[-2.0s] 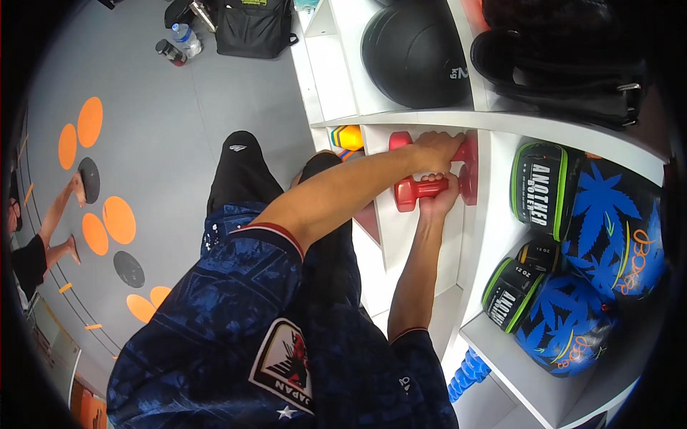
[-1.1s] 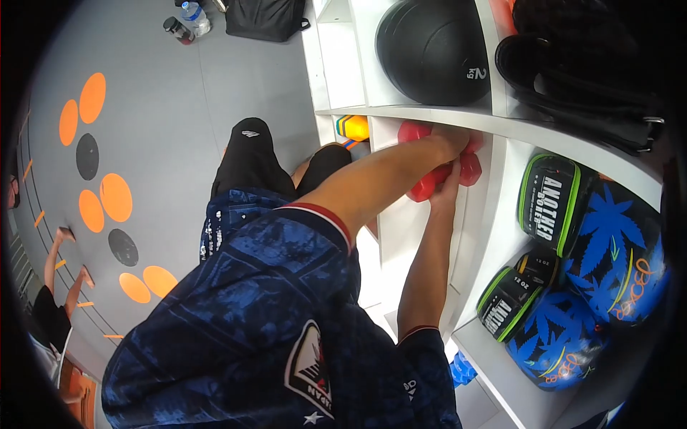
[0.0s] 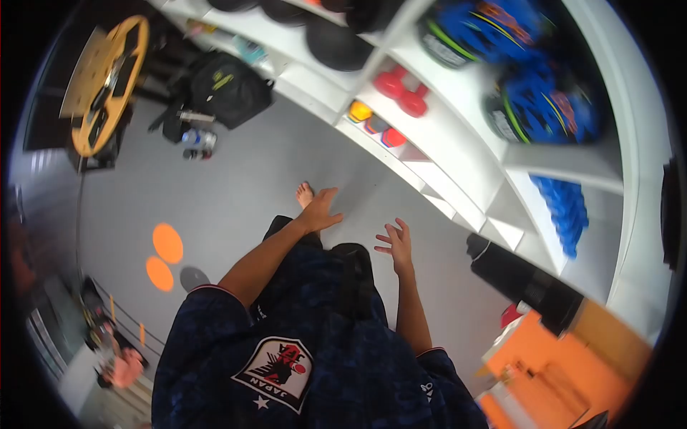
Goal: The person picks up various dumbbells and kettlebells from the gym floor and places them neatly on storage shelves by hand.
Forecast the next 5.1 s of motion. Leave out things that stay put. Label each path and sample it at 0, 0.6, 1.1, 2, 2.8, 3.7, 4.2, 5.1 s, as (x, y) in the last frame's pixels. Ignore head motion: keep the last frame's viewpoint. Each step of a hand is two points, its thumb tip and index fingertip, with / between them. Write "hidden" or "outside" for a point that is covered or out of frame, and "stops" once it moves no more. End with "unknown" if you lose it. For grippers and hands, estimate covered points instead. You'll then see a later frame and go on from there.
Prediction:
left hand: (341, 217)/(337, 188) (390, 302)/(400, 278) (401, 355)/(418, 340) (370, 408)/(381, 404) outside/(361, 426) outside outside (401, 426)/(402, 419)
right hand: (389, 227)/(396, 220) (402, 328)/(409, 317) (400, 373)/(406, 365) (350, 420)/(347, 419) outside outside outside (408, 428)/(415, 423)

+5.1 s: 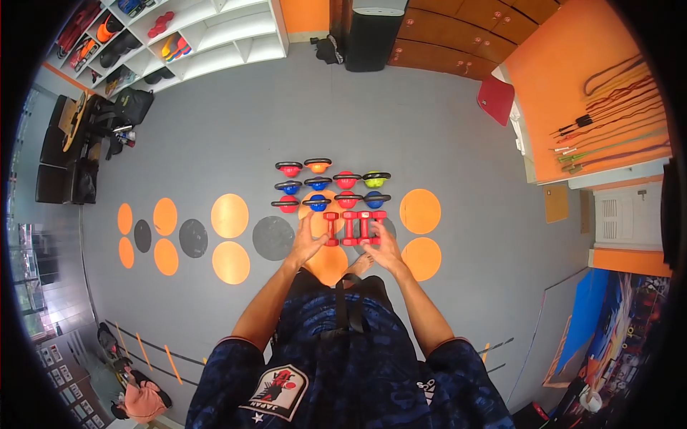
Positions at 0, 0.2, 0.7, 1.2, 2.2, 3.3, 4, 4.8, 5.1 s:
red dumbbell: (331, 228) (331, 228) (331, 228) (331, 228) (333, 230) (264, 271) (131, 255) (101, 134) (96, 92)
red dumbbell: (349, 228) (349, 228) (349, 228) (349, 228) (348, 230) (303, 262) (165, 226) (129, 107) (122, 73)
left hand: (329, 237)/(311, 211) (324, 233)/(307, 210) (322, 241)/(308, 224) (334, 233)/(322, 223) (337, 231)/(336, 225) (276, 279)/(269, 265) (148, 255)/(137, 243) (113, 129)/(110, 124) (104, 90)/(104, 85)
right hand: (361, 244)/(372, 221) (360, 240)/(363, 216) (347, 242)/(351, 224) (344, 232)/(352, 223) (341, 228)/(343, 227) (289, 273)/(289, 263) (159, 249)/(156, 229) (119, 126)/(119, 118) (114, 87)/(116, 82)

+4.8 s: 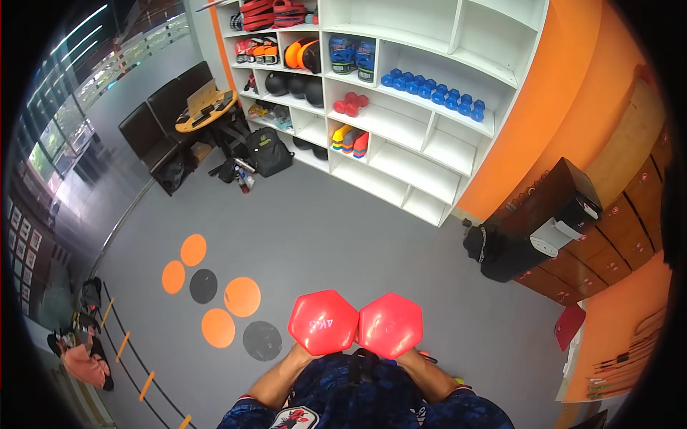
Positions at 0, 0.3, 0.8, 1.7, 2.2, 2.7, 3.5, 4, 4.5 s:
red dumbbell: (323, 324) (320, 220) (331, 140) (341, 101) (350, 102) (362, 108) (364, 117) (369, 117) (364, 115)
red dumbbell: (390, 327) (375, 229) (367, 141) (359, 87) (368, 103) (379, 112) (377, 122) (383, 126) (382, 125)
left hand: (346, 333)/(341, 316) (336, 230)/(335, 214) (340, 142)/(338, 131) (346, 96)/(349, 94) (353, 99)/(356, 97) (365, 107)/(366, 104) (370, 109)/(371, 108) (374, 103)/(374, 101) (375, 104)/(374, 101)
right hand: (357, 334)/(360, 320) (351, 235)/(353, 225) (351, 146)/(351, 144) (353, 92)/(353, 92) (360, 106)/(361, 106) (370, 114)/(374, 112) (379, 116)/(383, 116) (387, 116)/(389, 116) (386, 115)/(390, 112)

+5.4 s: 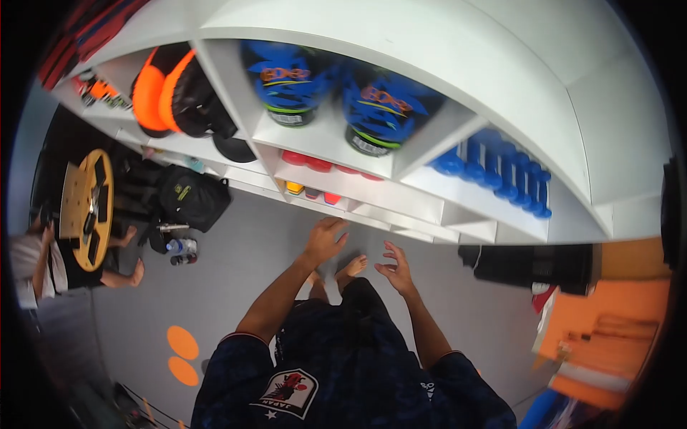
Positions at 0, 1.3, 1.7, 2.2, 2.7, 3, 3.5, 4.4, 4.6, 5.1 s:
left hand: (346, 236)/(346, 225) (447, 386)/(455, 379) (432, 419)/(438, 415) outside outside outside outside outside outside (466, 427)/(463, 423)
right hand: (376, 267)/(385, 244) (428, 414)/(432, 413) outside outside outside outside outside outside outside (471, 426)/(477, 417)

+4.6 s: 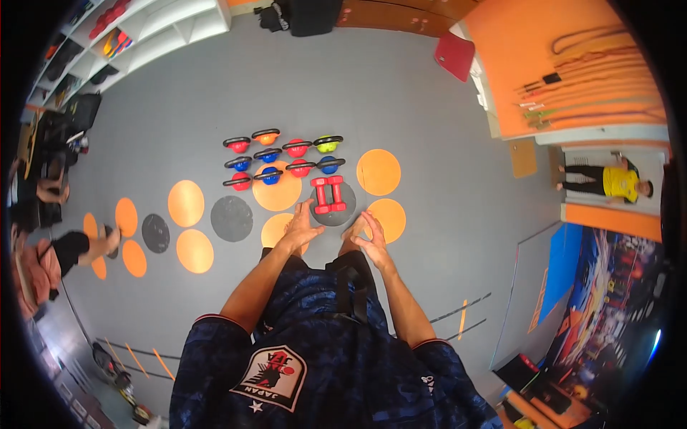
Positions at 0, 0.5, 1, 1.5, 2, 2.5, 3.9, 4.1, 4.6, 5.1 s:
red dumbbell: (321, 196) (321, 196) (321, 195) (322, 198) (321, 197) (319, 212) (81, 263) (60, 240) (33, 181) (43, 116)
red dumbbell: (337, 194) (337, 194) (336, 193) (337, 194) (337, 194) (341, 205) (83, 224) (62, 197) (40, 150) (57, 94)
left hand: (323, 228)/(312, 200) (333, 199)/(318, 188) (325, 195)/(312, 190) (327, 194)/(318, 188) (327, 193)/(321, 187) (326, 209)/(322, 205) (78, 272)/(64, 263) (57, 248)/(45, 238) unknown
right hand: (353, 239)/(364, 213) (352, 201)/(359, 179) (333, 192)/(343, 185) (331, 192)/(334, 188) (330, 191)/(333, 190) (331, 206)/(332, 203) (78, 258)/(71, 246) (59, 235)/(51, 224) (34, 178)/(31, 166) (45, 114)/(47, 104)

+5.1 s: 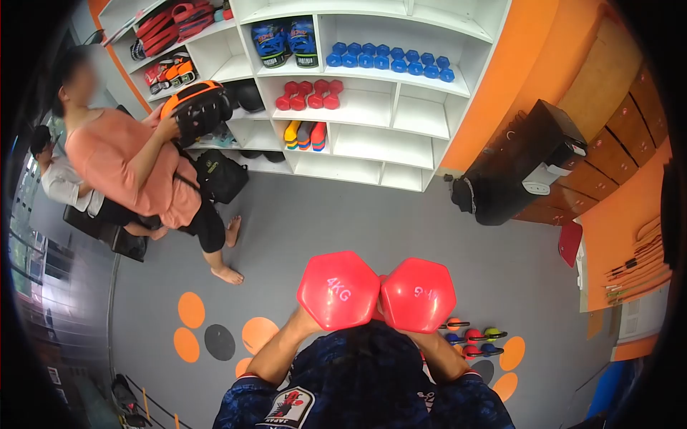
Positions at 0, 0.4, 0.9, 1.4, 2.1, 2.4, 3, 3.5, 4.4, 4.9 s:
red dumbbell: (338, 292) (348, 168) (327, 107) (332, 94) (350, 101) (351, 104) (354, 108) (355, 109) (347, 100) (347, 100)
red dumbbell: (418, 296) (407, 189) (372, 125) (367, 116) (372, 109) (370, 110) (373, 120) (375, 119) (371, 109) (371, 109)
left hand: (359, 313)/(356, 280) (367, 183)/(362, 162) (338, 114)/(339, 103) (339, 97)/(340, 91) (356, 100)/(355, 96) (357, 101)/(357, 95) (357, 91)/(355, 91) (357, 91)/(355, 90) (350, 112)/(350, 103) (338, 133)/(340, 127)
right hand: (376, 310)/(378, 289) (373, 191)/(377, 172) (348, 119)/(350, 113) (349, 113)/(351, 106) (360, 103)/(363, 101) (361, 102)/(365, 99) (369, 103)/(372, 99) (371, 100)/(374, 94) (369, 112)/(370, 101) (371, 155)/(378, 144)

